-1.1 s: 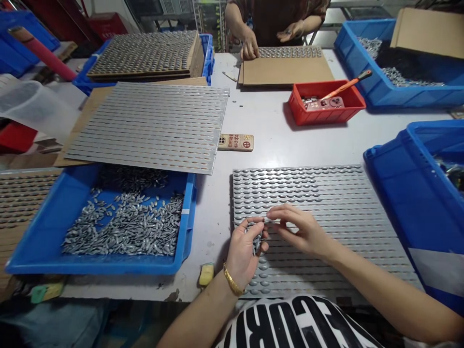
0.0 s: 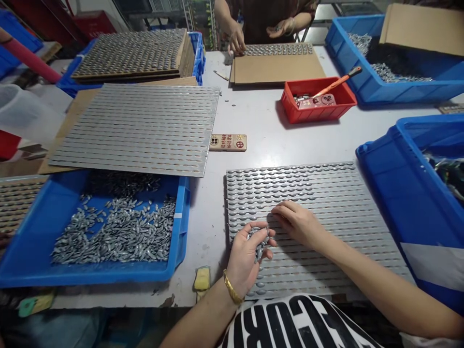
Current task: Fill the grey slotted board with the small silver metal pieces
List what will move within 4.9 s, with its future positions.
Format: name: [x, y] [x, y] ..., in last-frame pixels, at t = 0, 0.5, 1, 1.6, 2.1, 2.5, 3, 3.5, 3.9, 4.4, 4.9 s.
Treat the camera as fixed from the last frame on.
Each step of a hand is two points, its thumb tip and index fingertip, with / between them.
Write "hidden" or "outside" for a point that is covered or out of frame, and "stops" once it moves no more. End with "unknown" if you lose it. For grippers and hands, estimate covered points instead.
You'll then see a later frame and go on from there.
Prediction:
handful of small silver metal pieces: [260, 245] [262, 246] [261, 244] [262, 245] [269, 247] [273, 241] [273, 242] [274, 243] [280, 244] [282, 240] [282, 240]
left hand: [268, 229]/[267, 226] [267, 233]/[268, 227] [262, 228]/[267, 226] [264, 230]/[268, 225] [274, 231]/[278, 225] [277, 223]/[279, 221] [276, 227]/[278, 221] [278, 222]/[282, 218] [287, 223]/[290, 224] [291, 220]/[289, 223] [291, 224]/[290, 220]
right hand: [279, 216]/[271, 214] [275, 209]/[267, 205] [283, 212]/[275, 212] [279, 213]/[268, 211] [278, 232]/[272, 233] [291, 222]/[284, 224] [284, 206]/[278, 208] [287, 214]/[278, 210] [289, 226]/[285, 228] [304, 220]/[296, 220] [293, 205]/[288, 208]

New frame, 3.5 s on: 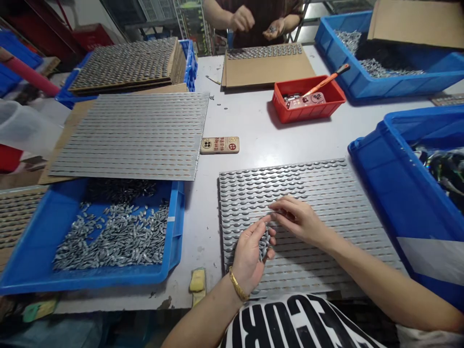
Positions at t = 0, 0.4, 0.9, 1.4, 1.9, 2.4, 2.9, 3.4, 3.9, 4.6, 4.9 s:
handful of small silver metal pieces: [264, 243] [269, 244] [272, 240] [272, 240] [270, 236] [278, 241] [276, 238] [277, 241] [285, 242] stops
left hand: [266, 222]/[272, 218] [274, 222]/[280, 223] [280, 220]/[279, 222] [280, 223]/[280, 220] [282, 224]/[274, 221] [287, 222]/[287, 223] [279, 222]/[282, 218] [281, 217]/[285, 217] [288, 217]/[294, 233] [293, 225]/[290, 225] [294, 227]/[290, 224]
right hand: [276, 214]/[268, 210] [278, 226]/[274, 228] [292, 219]/[285, 220] [284, 205]/[280, 207] [287, 224]/[278, 221] [293, 224]/[282, 219] [299, 208]/[289, 206] [298, 209]/[287, 205] [297, 227]/[285, 221] [302, 203]/[296, 205] [304, 202]/[297, 205]

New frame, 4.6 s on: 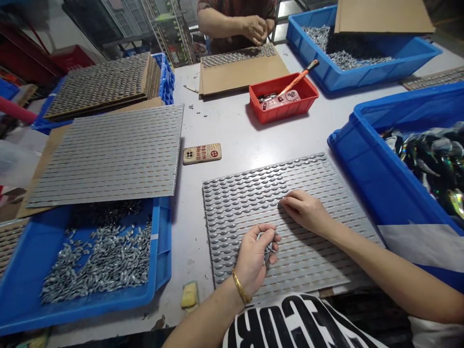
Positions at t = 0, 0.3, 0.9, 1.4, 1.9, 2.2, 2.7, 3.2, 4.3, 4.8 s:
handful of small silver metal pieces: [267, 249] [266, 248] [267, 247] [269, 247] [258, 254] [247, 260] [229, 266] [225, 266] [233, 257] [235, 259]
left hand: [274, 230]/[274, 230] [275, 231]/[273, 229] [279, 233]/[277, 232] [272, 231]/[272, 226] [261, 229]/[264, 233] [255, 243]/[254, 234] [231, 247]/[235, 243] [225, 247]/[230, 242] [242, 246]/[246, 243] [236, 239]/[241, 235]
right hand: [286, 205]/[280, 207] [287, 203]/[282, 207] [289, 238]/[279, 238] [296, 203]/[288, 203] [298, 202]/[290, 205] [279, 227]/[270, 221] [246, 246]/[241, 249] [249, 225]/[240, 226] [246, 247]/[247, 248] [256, 227]/[250, 227]

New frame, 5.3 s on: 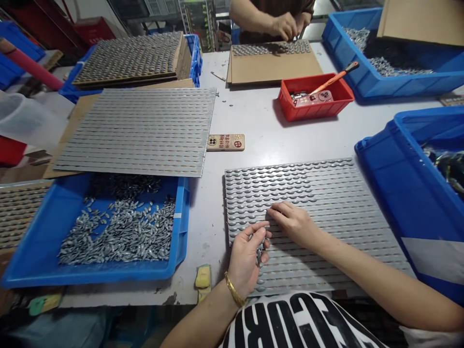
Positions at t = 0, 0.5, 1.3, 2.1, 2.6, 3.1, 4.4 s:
handful of small silver metal pieces: [259, 250] [264, 246] [268, 250] [266, 245] [259, 241] [271, 249] [281, 245]
left hand: [266, 230]/[268, 225] [276, 229]/[273, 230] [277, 232]/[278, 226] [281, 231]/[277, 228] [258, 217]/[264, 216] [280, 229]/[280, 226] [285, 228]/[287, 225]
right hand: [275, 217]/[268, 216] [284, 233]/[272, 231] [284, 212]/[278, 212] [287, 223]/[280, 220] [299, 213]/[287, 212] [295, 218]/[286, 212] [308, 210]/[303, 209]

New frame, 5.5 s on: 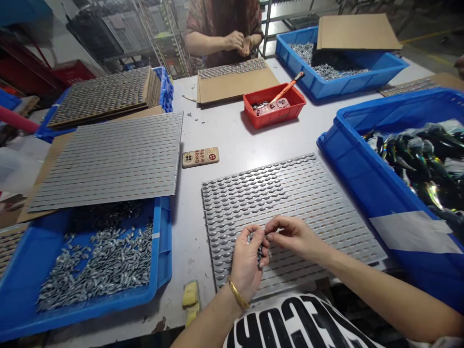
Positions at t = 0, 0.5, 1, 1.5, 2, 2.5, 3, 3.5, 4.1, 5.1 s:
handful of small silver metal pieces: [259, 250] [262, 252] [260, 252] [265, 251] [263, 253] [253, 259] [234, 264] [220, 265] [222, 261] [228, 262]
left hand: [263, 228]/[262, 234] [264, 234]/[264, 229] [266, 228]/[264, 235] [265, 229]/[268, 233] [265, 234]/[266, 230] [261, 239]/[259, 236] [238, 242]/[241, 243] [227, 246]/[226, 244] [233, 245]/[233, 242] [231, 241]/[233, 237]
right hand: [269, 238]/[266, 237] [284, 207]/[276, 209] [285, 206]/[277, 209] [282, 231]/[277, 232] [293, 204]/[285, 207] [281, 217]/[274, 213] [246, 243]/[243, 241] [250, 230]/[239, 229] [242, 237]/[235, 235] [256, 225]/[248, 227]

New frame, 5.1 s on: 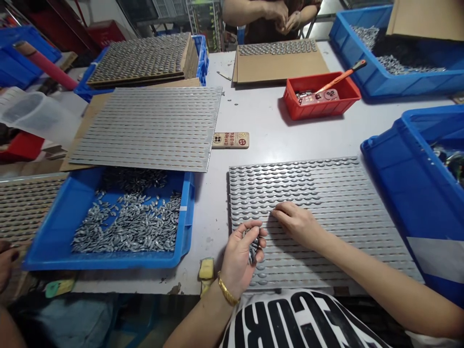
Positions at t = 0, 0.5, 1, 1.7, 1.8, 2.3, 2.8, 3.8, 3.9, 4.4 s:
handful of small silver metal pieces: [254, 246] [262, 243] [271, 244] [272, 244] [274, 244] [278, 244] [284, 245] [292, 247] [292, 246] [294, 243]
left hand: [260, 227]/[260, 224] [275, 228]/[269, 233] [273, 218]/[279, 224] [282, 226]/[280, 225] [283, 226]/[280, 225] [280, 224]/[282, 219] [290, 220]/[292, 224] [302, 228]/[301, 224] [304, 227]/[302, 222] [308, 225]/[302, 229]
right hand: [281, 217]/[271, 217] [277, 233]/[275, 234] [294, 232]/[282, 229] [291, 214]/[281, 212] [292, 217]/[282, 211] [303, 214]/[292, 213] [302, 216]/[290, 211] [310, 212]/[298, 212] [310, 214]/[298, 212] [318, 232]/[309, 234]

